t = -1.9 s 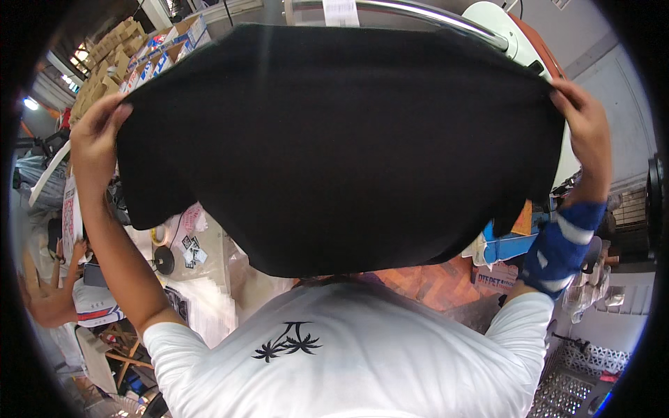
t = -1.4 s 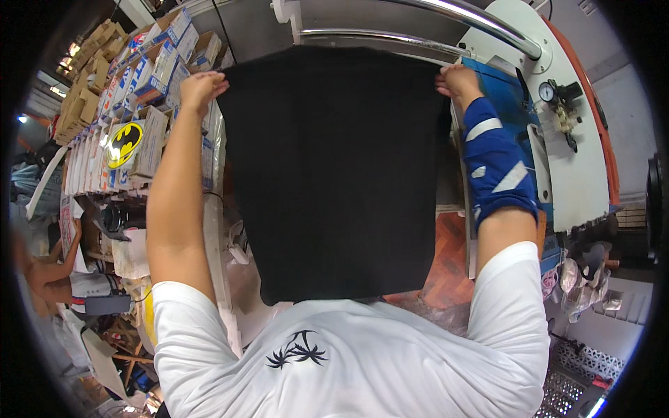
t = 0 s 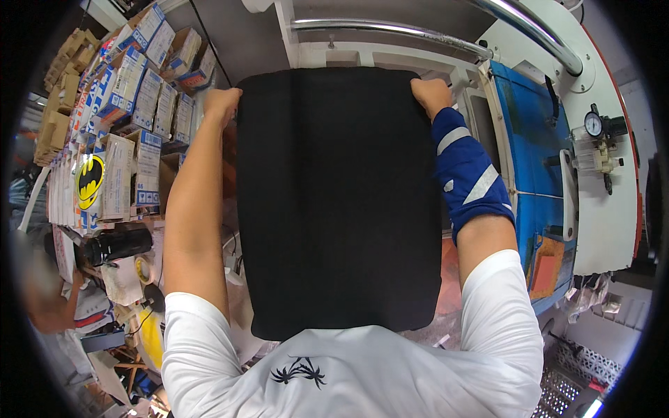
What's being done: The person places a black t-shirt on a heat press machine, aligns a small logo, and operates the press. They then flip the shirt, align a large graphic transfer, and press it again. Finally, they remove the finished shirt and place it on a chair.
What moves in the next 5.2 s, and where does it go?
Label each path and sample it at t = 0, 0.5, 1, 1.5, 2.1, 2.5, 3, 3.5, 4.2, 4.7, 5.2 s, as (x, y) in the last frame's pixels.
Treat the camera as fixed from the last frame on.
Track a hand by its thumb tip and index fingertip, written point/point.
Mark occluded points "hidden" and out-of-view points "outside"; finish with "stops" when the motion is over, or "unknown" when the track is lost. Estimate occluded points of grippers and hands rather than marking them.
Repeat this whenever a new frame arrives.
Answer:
black t-shirt: (339, 193) (338, 199) (340, 214) (340, 211) (328, 213) (332, 215) (348, 214) (345, 199) (342, 185) stops
left hand: (237, 89)/(232, 98) (319, 90)/(315, 81) (278, 211)/(266, 185) (224, 270)/(231, 268) (227, 273)/(234, 268) (223, 274)/(231, 269) (228, 272)/(233, 266) (236, 207)/(268, 210) (210, 134)/(220, 131) (218, 131)/(230, 127) (249, 112)/(243, 98)
right hand: (418, 84)/(425, 86) (341, 95)/(353, 84) (401, 214)/(425, 187) (458, 261)/(450, 257) (459, 262)/(451, 256) (466, 262)/(457, 256) (459, 268)/(449, 262) (453, 198)/(425, 201) (458, 133)/(445, 131) (464, 133)/(450, 134) (428, 124)/(448, 117)

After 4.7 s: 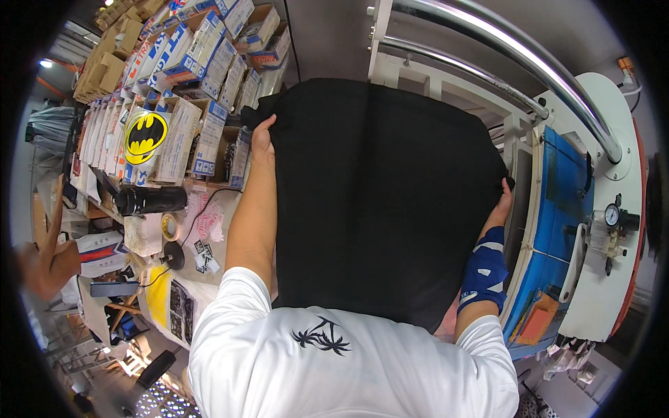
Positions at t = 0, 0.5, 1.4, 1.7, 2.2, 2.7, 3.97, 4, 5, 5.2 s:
black t-shirt: (376, 199) (386, 199) (387, 211) (376, 227) (386, 249) (380, 212) (375, 209) (375, 209) (369, 223) (369, 223)
left hand: (275, 114)/(287, 112) (315, 109)/(312, 93) (265, 253)/(277, 253) (254, 262)/(259, 259) (244, 262)/(253, 255) (286, 240)/(297, 241) (276, 125)/(283, 121) (279, 125)/(287, 125) (264, 273)/(263, 271) (262, 306)/(261, 303)
right hand: (502, 177)/(488, 173) (474, 164)/(493, 161) (457, 293)/(449, 285) (467, 297)/(462, 291) (466, 297)/(461, 292) (441, 263)/(429, 259) (494, 178)/(488, 176) (492, 177)/(487, 175) (432, 178)/(442, 165) (390, 110)/(404, 92)

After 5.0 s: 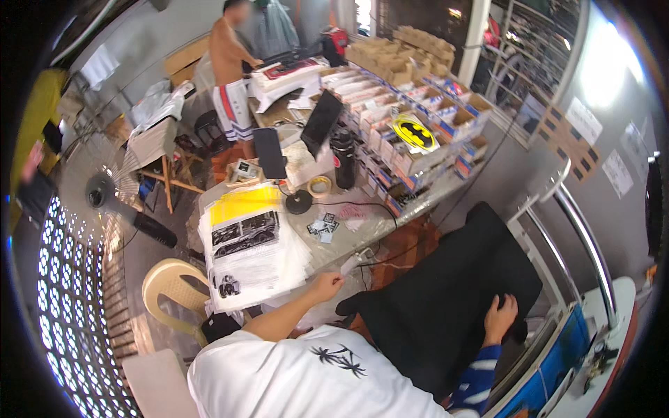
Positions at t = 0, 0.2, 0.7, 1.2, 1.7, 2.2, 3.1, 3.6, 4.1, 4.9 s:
large Batmobile graphic transfer sheet: (247, 240) (247, 240) (247, 240) (244, 246) (241, 242) (234, 239) (337, 287) (406, 299) (433, 283) (461, 311)
left hand: (340, 281)/(338, 280) (314, 299)/(311, 298) (263, 297)/(262, 298) (282, 283)/(267, 268) (289, 275)/(280, 273) (228, 252)/(228, 250) (396, 349)/(401, 345) (340, 285)/(341, 282) (378, 256)/(379, 258) (483, 220)/(490, 218)
right hand: (499, 299)/(508, 296) (499, 247)/(511, 243) (499, 233)/(511, 235) (437, 287)/(445, 277) (438, 298)/(446, 293) (431, 306)/(439, 299) (422, 313)/(408, 303) (420, 305)/(416, 301) (471, 288)/(468, 284) (451, 367)/(469, 364)

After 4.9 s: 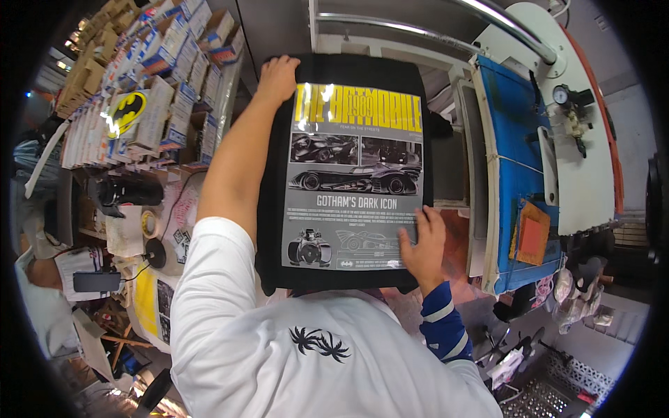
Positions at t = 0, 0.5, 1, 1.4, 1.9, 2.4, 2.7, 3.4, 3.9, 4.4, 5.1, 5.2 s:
large Batmobile graphic transfer sheet: (353, 178) (349, 165) (347, 156) stops
left hand: (289, 73)/(295, 63) (284, 79)/(288, 68) (287, 227)/(285, 212) (287, 223)/(287, 210) (262, 220)/(255, 210) (259, 219)/(257, 215) (275, 215)/(272, 202) (288, 217)/(286, 205) stops
right hand: (405, 231)/(420, 212) (394, 217)/(406, 196) (401, 227)/(412, 208) (399, 225)/(408, 208) (426, 219)/(435, 210) (426, 219)/(431, 217) (411, 221)/(421, 206) (401, 222)/(410, 207) stops

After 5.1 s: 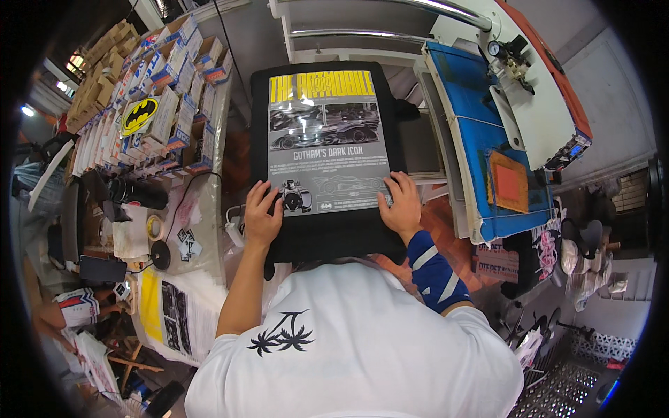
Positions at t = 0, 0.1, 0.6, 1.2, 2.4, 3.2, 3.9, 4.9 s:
left hand: (278, 201)/(276, 190) (278, 200)/(276, 190) (278, 198)/(275, 188) (226, 198)/(233, 195) (243, 175)/(257, 176) (223, 173)/(227, 168) (226, 216)/(229, 212) (274, 216)/(277, 208)
right hand: (381, 194)/(387, 179) (382, 194)/(387, 179) (383, 194)/(388, 179) (431, 188)/(426, 189) (418, 168)/(411, 172) (434, 162)/(426, 160) (440, 205)/(436, 203) (394, 200)/(396, 194)

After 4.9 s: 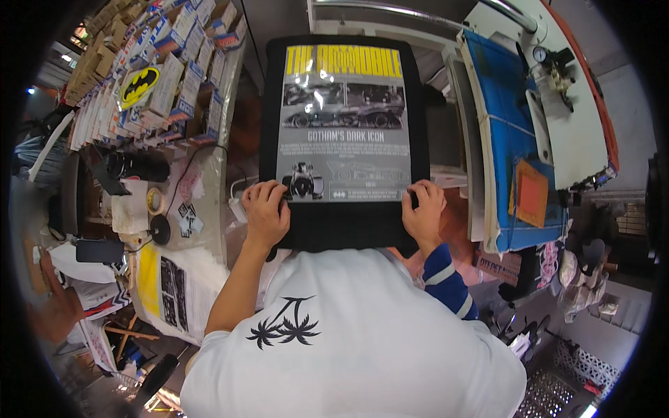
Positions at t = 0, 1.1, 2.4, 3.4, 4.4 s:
large Batmobile graphic transfer sheet: (344, 121) (344, 127) (344, 127) (343, 131) (337, 142)
left hand: (281, 198)/(284, 189) (212, 97)/(215, 99) (218, 91)/(230, 90) (287, 184)/(286, 172) (258, 67)/(264, 75)
right hand: (410, 192)/(414, 186) (467, 92)/(457, 88) (458, 83)/(450, 84) (400, 183)/(402, 172) (411, 71)/(402, 73)

